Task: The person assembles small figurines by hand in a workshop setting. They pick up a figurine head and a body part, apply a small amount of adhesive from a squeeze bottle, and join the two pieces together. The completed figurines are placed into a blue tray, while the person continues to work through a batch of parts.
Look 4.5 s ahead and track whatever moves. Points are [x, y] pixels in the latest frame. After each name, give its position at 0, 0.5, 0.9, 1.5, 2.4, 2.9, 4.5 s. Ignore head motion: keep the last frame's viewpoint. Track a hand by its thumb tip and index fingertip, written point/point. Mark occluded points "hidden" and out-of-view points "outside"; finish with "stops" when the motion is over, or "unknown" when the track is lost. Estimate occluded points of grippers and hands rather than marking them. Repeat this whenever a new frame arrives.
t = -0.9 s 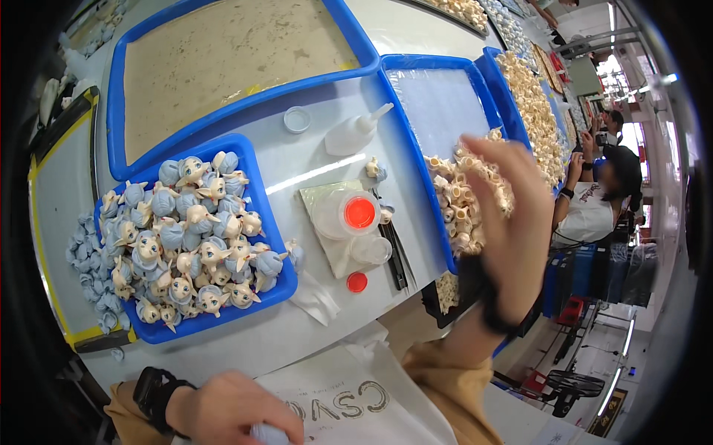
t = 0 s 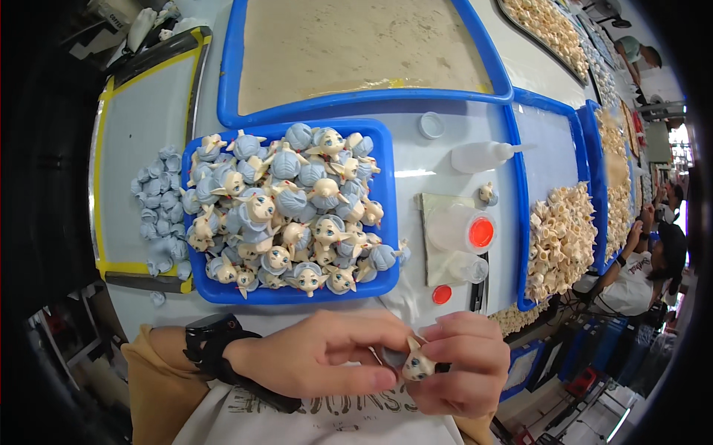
cream elf-eared figurine face: [418, 365] [447, 349] [500, 285] [479, 276] [479, 277] [490, 298] [381, 288]
light blue figurine hair piece: [393, 357] [386, 336] [380, 342] [391, 345] [393, 351] [395, 341] [366, 271]
left hand: [384, 384]/[422, 359] [371, 348]/[407, 331] [372, 373]/[395, 330] [370, 344]/[395, 321] [370, 358]/[400, 330] [374, 356]/[395, 320] [175, 321]/[159, 304]
right hand: [397, 376]/[421, 378] [426, 364]/[456, 343] [489, 291]/[511, 278] [468, 288]/[492, 269] [468, 286]/[491, 276] [467, 308]/[500, 297] [355, 297]/[379, 250]

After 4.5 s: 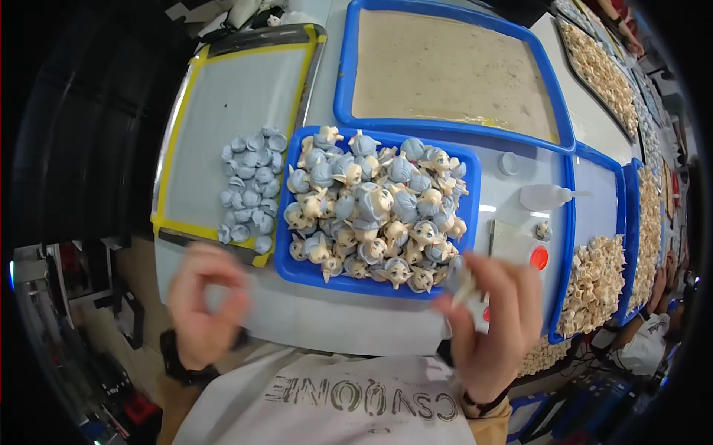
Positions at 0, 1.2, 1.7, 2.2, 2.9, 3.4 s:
bunch of light blue hair pieces: [256, 159] [258, 162] [261, 148] [265, 150] [229, 129] [465, 326]
left hand: [250, 293]/[235, 273] [264, 207]/[273, 133] [265, 186]/[275, 138] [264, 177]/[273, 138] [243, 143]/[241, 134] [447, 327]/[455, 314]
right hand: [440, 295]/[471, 255] [493, 329]/[508, 299] [477, 335]/[490, 305] [465, 337]/[477, 311] [462, 341]/[473, 315] [380, 385]/[391, 381]

